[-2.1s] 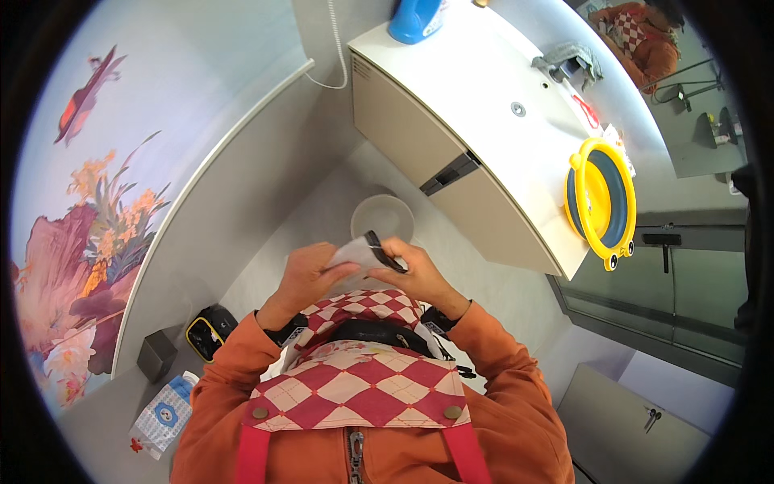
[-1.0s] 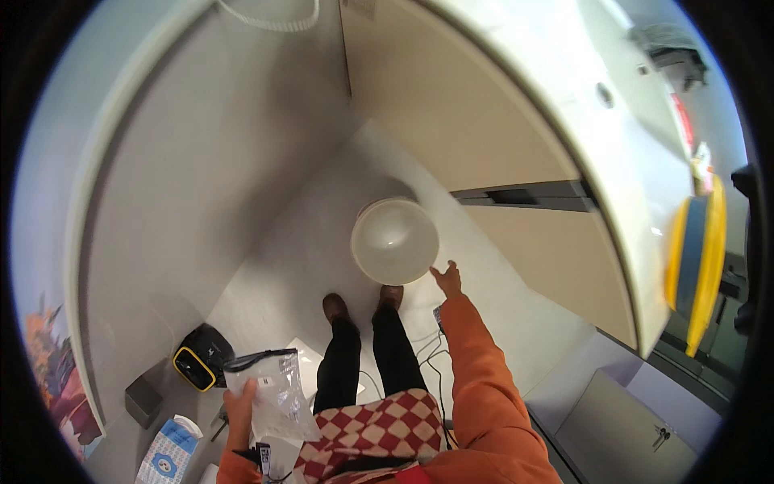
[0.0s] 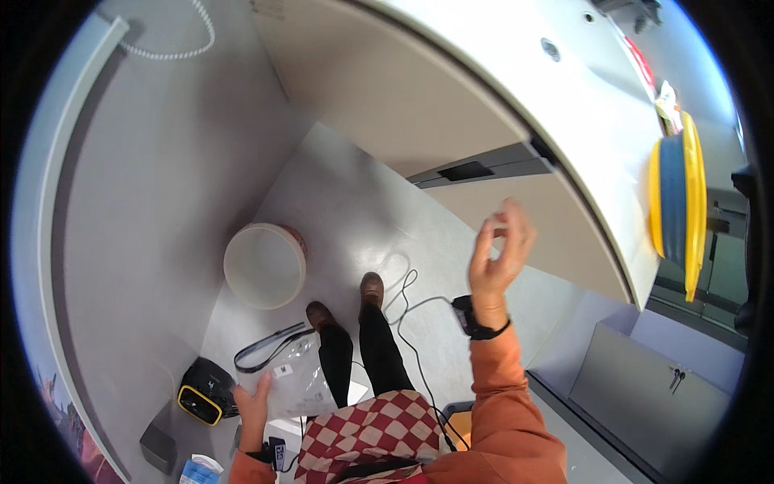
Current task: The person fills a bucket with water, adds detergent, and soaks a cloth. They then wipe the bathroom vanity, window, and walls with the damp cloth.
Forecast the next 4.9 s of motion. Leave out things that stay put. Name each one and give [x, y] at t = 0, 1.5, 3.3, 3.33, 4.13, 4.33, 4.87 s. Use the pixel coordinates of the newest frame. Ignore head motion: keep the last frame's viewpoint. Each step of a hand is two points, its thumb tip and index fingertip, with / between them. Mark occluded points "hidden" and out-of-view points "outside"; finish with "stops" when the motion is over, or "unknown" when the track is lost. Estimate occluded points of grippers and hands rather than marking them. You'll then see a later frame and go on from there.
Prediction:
clear plastic pouch with black zipper: [288, 375] [459, 216] hidden hidden hidden hidden hidden
white bucket with red label: [265, 265] [265, 265] [265, 265] [265, 265] [265, 265] [265, 265] [236, 277]
beige cabinet door: [550, 232] [488, 343] [484, 332] [483, 330] [507, 221] [515, 238] [515, 238]
left hand: [267, 376]/[262, 375] [463, 189]/[459, 181] [306, 300]/[303, 300] [298, 301]/[295, 302] [224, 333]/[228, 333] [230, 331]/[233, 335] [231, 311]/[233, 312]
right hand: [487, 224]/[501, 205] [424, 448]/[439, 459] [416, 442]/[445, 426] [411, 438]/[442, 421] [465, 223]/[529, 183] [450, 244]/[491, 203] [449, 294]/[468, 266]

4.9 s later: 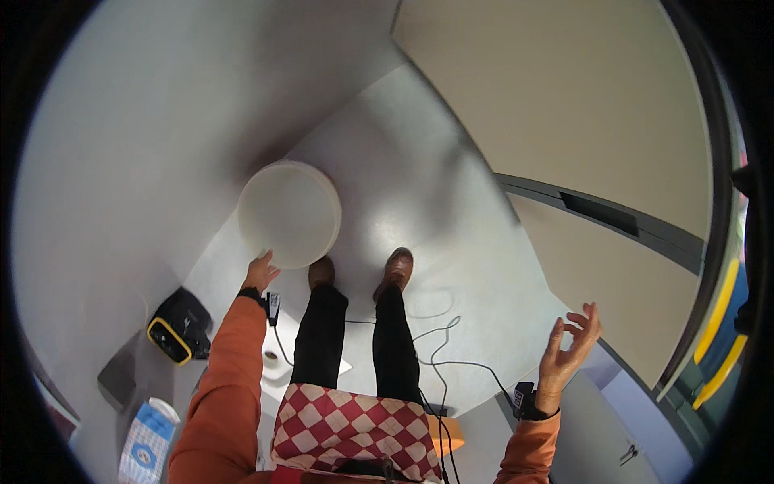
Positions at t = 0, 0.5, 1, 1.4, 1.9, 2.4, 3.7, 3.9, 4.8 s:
white bucket with red label: [289, 214] [288, 224] [288, 224] [288, 224] [288, 224] [288, 224] [373, 162] [388, 157] [536, 341]
yellow and blue collapsible basin: [723, 333] [723, 333] [723, 333] [723, 324] [719, 335] [710, 347] [704, 235] stops
left hand: [270, 250]/[271, 251] [273, 264]/[277, 264] [164, 320]/[180, 303] [134, 383]/[142, 363] [124, 350]/[136, 327] [538, 204]/[500, 203] [364, 181]/[358, 189] [374, 187]/[373, 190] [550, 315]/[547, 310]
right hand: [557, 321]/[590, 304] [595, 390]/[627, 382] [689, 400]/[681, 391] [698, 372]/[696, 368] [698, 391]/[700, 380] [690, 420]/[693, 404] [679, 332]/[672, 312] [659, 351]/[654, 342] outside

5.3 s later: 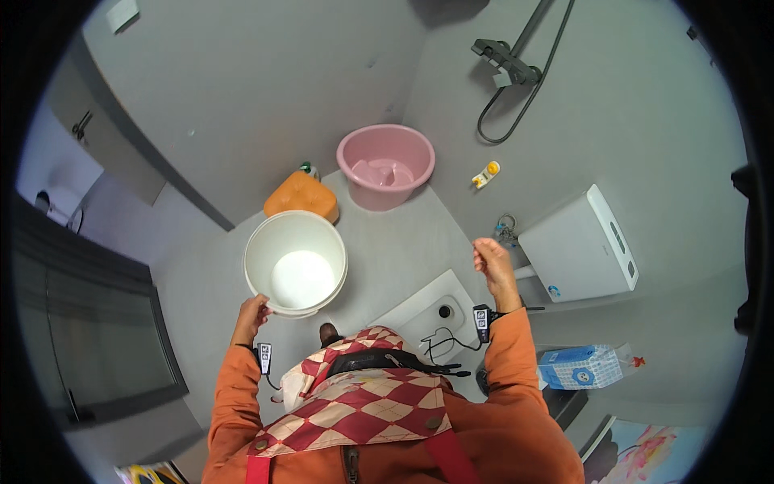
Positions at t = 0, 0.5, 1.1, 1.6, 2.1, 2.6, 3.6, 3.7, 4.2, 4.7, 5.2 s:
white bucket with red label: [296, 264] [366, 138] [418, 88] [437, 80] [425, 107] [417, 120] [416, 119] [418, 119] stops
left hand: [266, 299]/[265, 301] [332, 153]/[332, 159] [391, 94]/[389, 100] [407, 80]/[406, 88] [403, 100]/[400, 108] [400, 111]/[396, 119] [398, 107]/[396, 113] [396, 109]/[396, 112] [398, 121]/[404, 111] [408, 108]/[406, 116] [407, 107]/[405, 115]
right hand: [477, 243]/[474, 245] [509, 134]/[507, 137] [498, 86]/[493, 89] [504, 86]/[494, 90] [495, 140]/[491, 143] [502, 202]/[497, 203] [521, 245]/[516, 245] [520, 246]/[516, 245] [529, 302]/[525, 302] [527, 299]/[523, 298] [508, 166]/[505, 169]

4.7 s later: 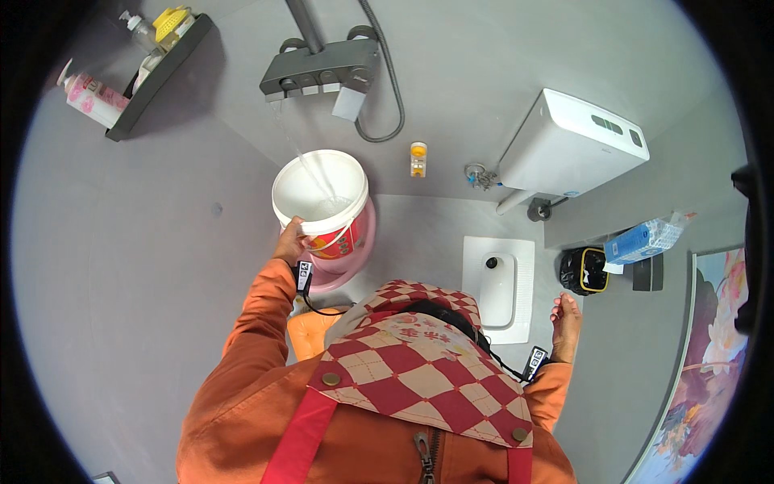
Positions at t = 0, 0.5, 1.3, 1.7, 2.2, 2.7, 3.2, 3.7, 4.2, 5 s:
white bucket with red label: [322, 201] [320, 198] [317, 190] [318, 194] [319, 198] [323, 197] [329, 200] [372, 224] [502, 302] [602, 388]
left hand: [301, 218]/[306, 219] [299, 218]/[305, 218] [295, 216]/[301, 216] [295, 214]/[302, 217] [296, 218]/[304, 221] [301, 221]/[310, 224] [298, 220]/[306, 223] [333, 234]/[342, 237] [481, 287]/[475, 289] [605, 374]/[600, 374]
right hand: [566, 296]/[562, 295] [459, 213]/[456, 214] [378, 140]/[379, 136] [354, 125]/[356, 123] [355, 126]/[355, 124] [358, 128]/[359, 123] [346, 132]/[357, 121] [522, 335]/[519, 332] outside outside

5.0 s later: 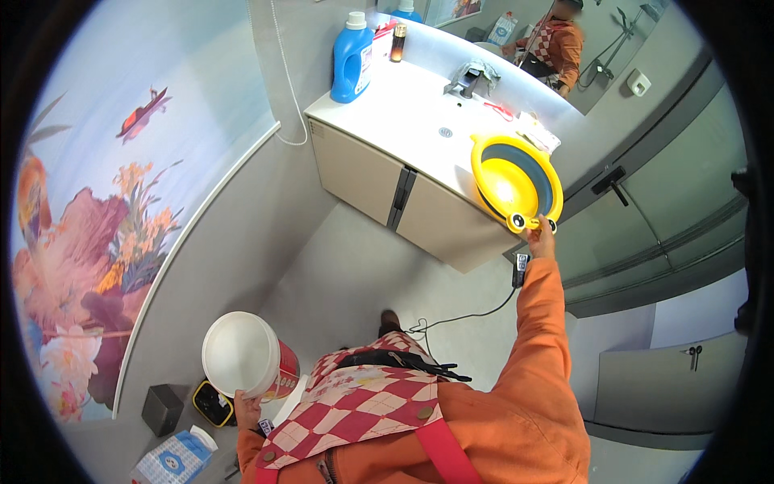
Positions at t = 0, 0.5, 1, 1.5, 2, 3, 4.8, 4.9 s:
white bucket with red label: [248, 357] [255, 312] [269, 300] [268, 291] [279, 262] [274, 301] [300, 337] [301, 337]
yellow and blue collapsible basin: [515, 181] [437, 124] [448, 138] [436, 136] stops
gray cloth: [476, 75] [476, 75] [476, 75] [467, 79] [423, 66] [256, 312] [316, 349] [319, 348]
left hand: [243, 391]/[248, 385] [245, 344]/[253, 343] [259, 333]/[266, 334] [259, 330]/[264, 329] [271, 304]/[279, 310] [274, 352]/[271, 354] [336, 365]/[336, 369] [339, 364]/[338, 369]
right hand: [542, 212]/[538, 217] [484, 146]/[481, 147] [490, 150]/[497, 155] [485, 84]/[487, 76] [444, 53]/[436, 47] [282, 258]/[274, 254] [306, 333]/[300, 339] [315, 335]/[307, 342]

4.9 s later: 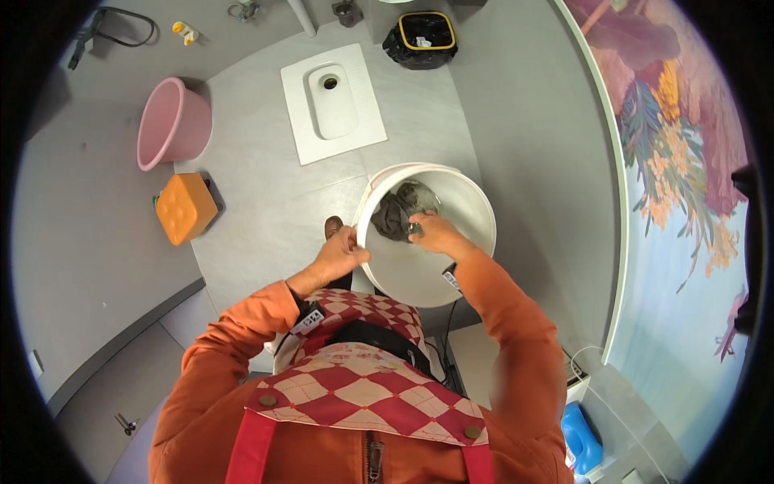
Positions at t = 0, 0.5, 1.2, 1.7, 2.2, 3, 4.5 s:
white bucket with red label: [426, 235] [359, 223] [319, 213] [338, 226] [396, 284] [423, 194] [409, 185]
gray cloth: [399, 212] [388, 234] [356, 215] [340, 194] [370, 215] [409, 176] [409, 176]
left hand: [367, 255]/[362, 240] [331, 261]/[320, 244] [289, 254]/[287, 242] [276, 255]/[280, 238] [323, 255]/[322, 247] [383, 187]/[379, 186] [379, 171]/[376, 166]
right hand: [415, 238]/[416, 220] [363, 223]/[368, 209] [337, 207]/[343, 201] [347, 210]/[362, 193] [380, 250]/[390, 238] [388, 318]/[394, 315] [613, 442]/[606, 460]

